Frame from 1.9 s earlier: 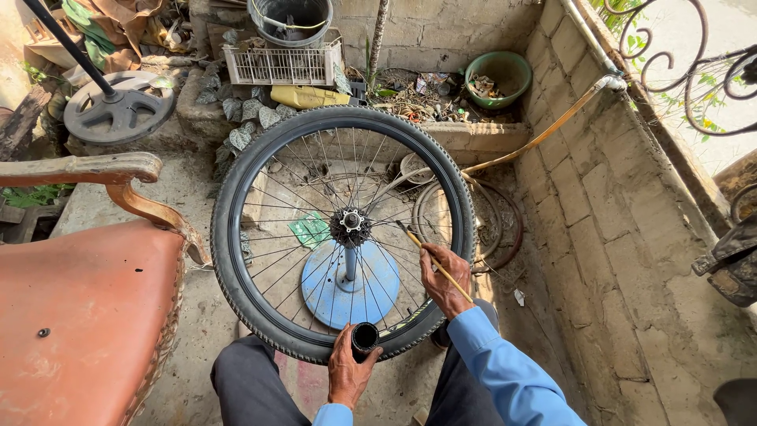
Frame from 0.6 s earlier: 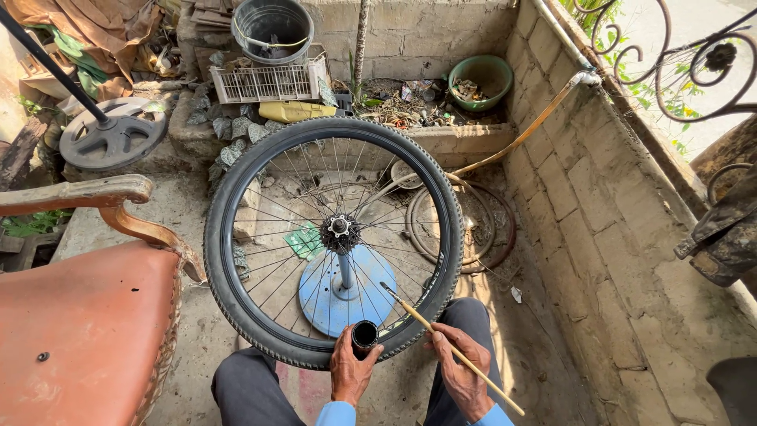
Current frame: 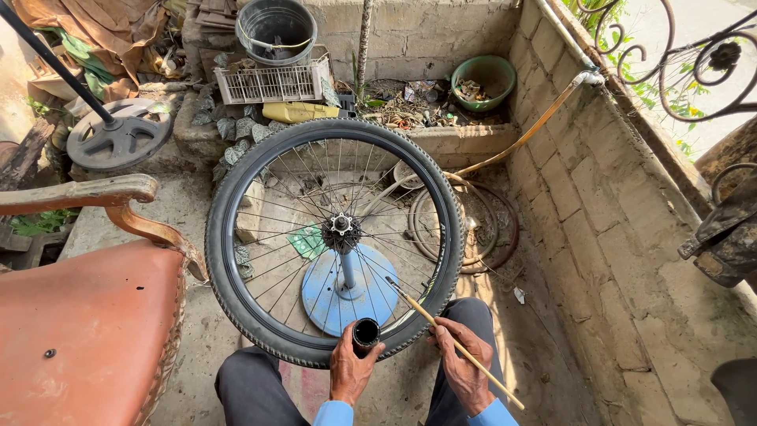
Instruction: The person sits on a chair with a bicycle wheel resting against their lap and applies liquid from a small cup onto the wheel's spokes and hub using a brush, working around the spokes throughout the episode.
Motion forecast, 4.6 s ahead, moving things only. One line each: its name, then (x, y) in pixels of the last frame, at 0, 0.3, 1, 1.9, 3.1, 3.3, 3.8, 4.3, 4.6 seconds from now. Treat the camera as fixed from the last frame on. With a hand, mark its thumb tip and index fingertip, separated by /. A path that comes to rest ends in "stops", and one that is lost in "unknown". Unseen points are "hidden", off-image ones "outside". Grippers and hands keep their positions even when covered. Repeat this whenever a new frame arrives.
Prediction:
wooden-handled paintbrush: (455, 343) (455, 341) (440, 352) (429, 367) (462, 350) (451, 326) (397, 302) (386, 289) (387, 289)
small black cup: (365, 335) (384, 339) (361, 341) (370, 344) (370, 345) (368, 346) (368, 352) stops
left hand: (385, 343)/(360, 320) (405, 349)/(382, 326) (381, 347)/(354, 325) (386, 352)/(364, 327) (388, 352)/(365, 325) (387, 354)/(362, 327) (385, 361)/(359, 334) stops
right hand: (441, 329)/(438, 318) (440, 328)/(438, 317) (422, 341)/(421, 329) (403, 359)/(402, 352) (437, 336)/(430, 336) (441, 314)/(429, 311) (386, 298)/(385, 282) (375, 285)/(373, 271) (376, 283)/(375, 270)

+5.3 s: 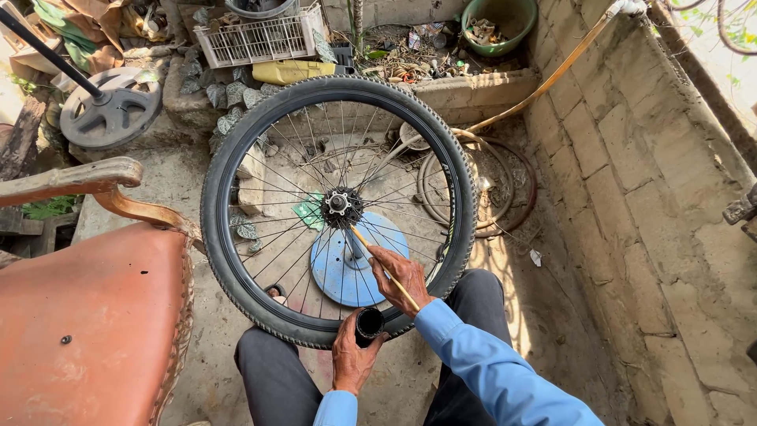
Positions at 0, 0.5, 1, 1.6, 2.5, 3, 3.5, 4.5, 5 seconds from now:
right hand: (372, 262)/(369, 249) (373, 258)/(370, 245) (379, 252)/(377, 242) (376, 251)/(375, 242) (387, 261)/(385, 255) (387, 259)/(385, 252) (378, 251)/(376, 242) (379, 253)/(376, 244) (384, 259)/(380, 252)

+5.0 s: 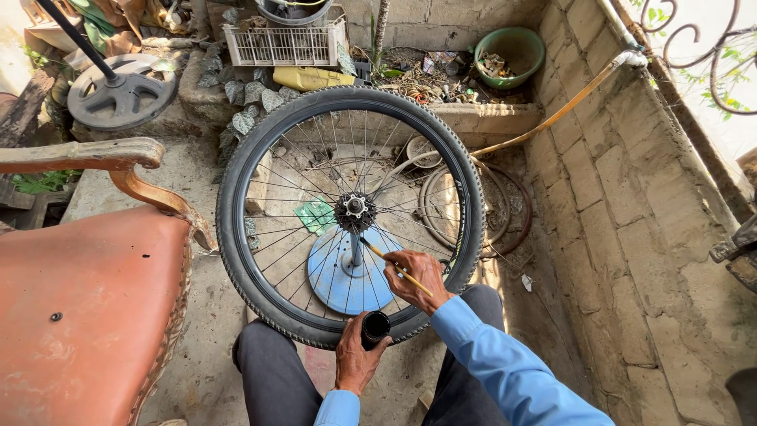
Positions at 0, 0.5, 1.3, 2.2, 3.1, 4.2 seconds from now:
wooden-handled paintbrush: (396, 267) (399, 263) (396, 267) (384, 267) (376, 269) (407, 267)
right hand: (389, 266)/(385, 259) (392, 259)/(389, 252) (389, 263)/(387, 251) (378, 264)/(374, 252) (370, 272)/(367, 255) (395, 262)/(395, 254)

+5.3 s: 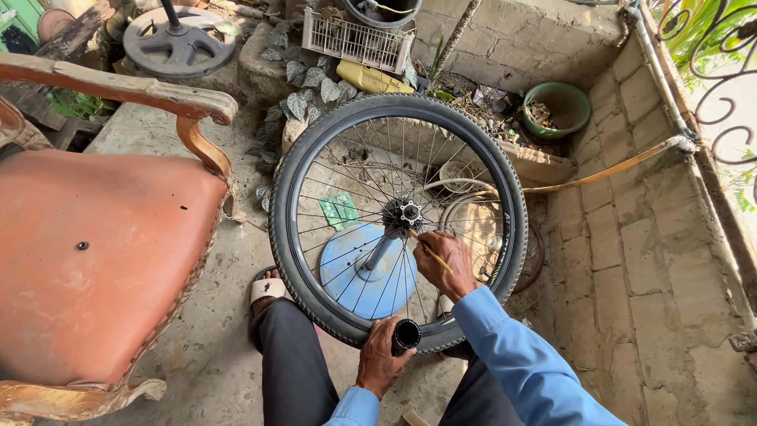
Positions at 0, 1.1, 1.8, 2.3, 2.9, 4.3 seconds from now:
wooden-handled paintbrush: (428, 248) (436, 249) (428, 254) (438, 249) (437, 282) (457, 293)
small black cup: (406, 335) (413, 335) (411, 332) (407, 333) (396, 332) (382, 333)
left hand: (416, 350)/(401, 317) (423, 349)/(408, 313) (422, 347)/(406, 312) (419, 346)/(403, 311) (411, 346)/(393, 311) (398, 345)/(381, 312)
right hand: (424, 245)/(421, 243) (429, 243)/(426, 246) (421, 246)/(420, 245) (431, 247)/(428, 244) (427, 278)/(427, 270) (451, 281)/(448, 275)

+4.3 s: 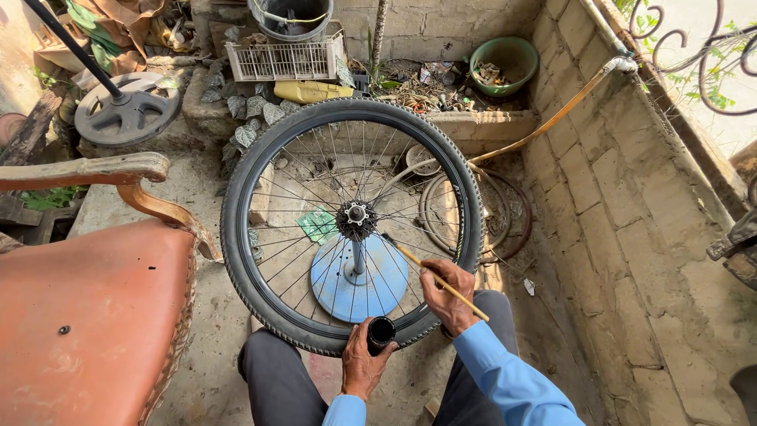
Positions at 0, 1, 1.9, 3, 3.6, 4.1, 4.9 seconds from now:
wooden-handled paintbrush: (436, 277) (434, 257) (449, 274) (447, 324) (432, 334) (433, 332) (460, 338)
small black cup: (380, 334) (376, 333) (378, 316) (374, 324) stops
left hand: (397, 340)/(373, 314) (395, 340)/(370, 314) (395, 323)/(367, 298) (392, 330)/(366, 306) (397, 335)/(368, 307) stops
right hand: (427, 267)/(424, 261) (424, 255)/(425, 246) (436, 267)/(435, 258) (432, 321)/(425, 316) (415, 337)/(411, 329) (414, 335)/(411, 327) (444, 338)/(437, 330)

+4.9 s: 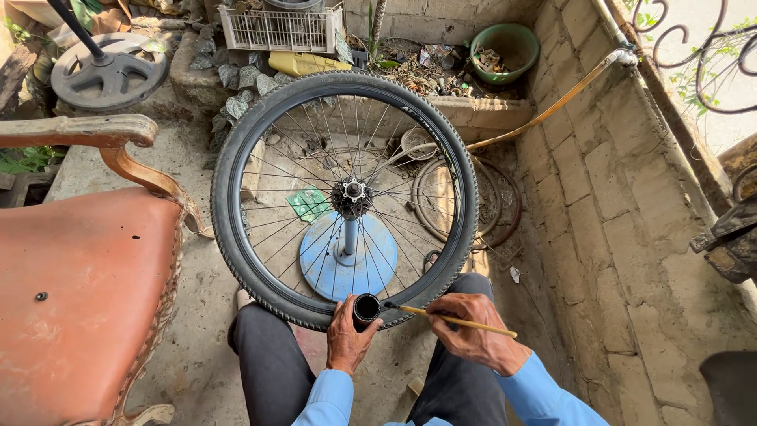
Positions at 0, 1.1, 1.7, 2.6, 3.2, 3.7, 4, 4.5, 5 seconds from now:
wooden-handled paintbrush: (452, 319) (409, 246) (404, 248) (398, 241) (398, 244) (403, 241) (401, 242) (403, 245) (403, 250)
right hand: (435, 319)/(429, 311) (393, 238)/(394, 229) (389, 241)/(390, 232) (385, 234)/(386, 226) (388, 242)/(388, 237) (389, 236)/(390, 228) (388, 239)/(388, 232) (391, 241)/(389, 234) (393, 247)/(393, 242)

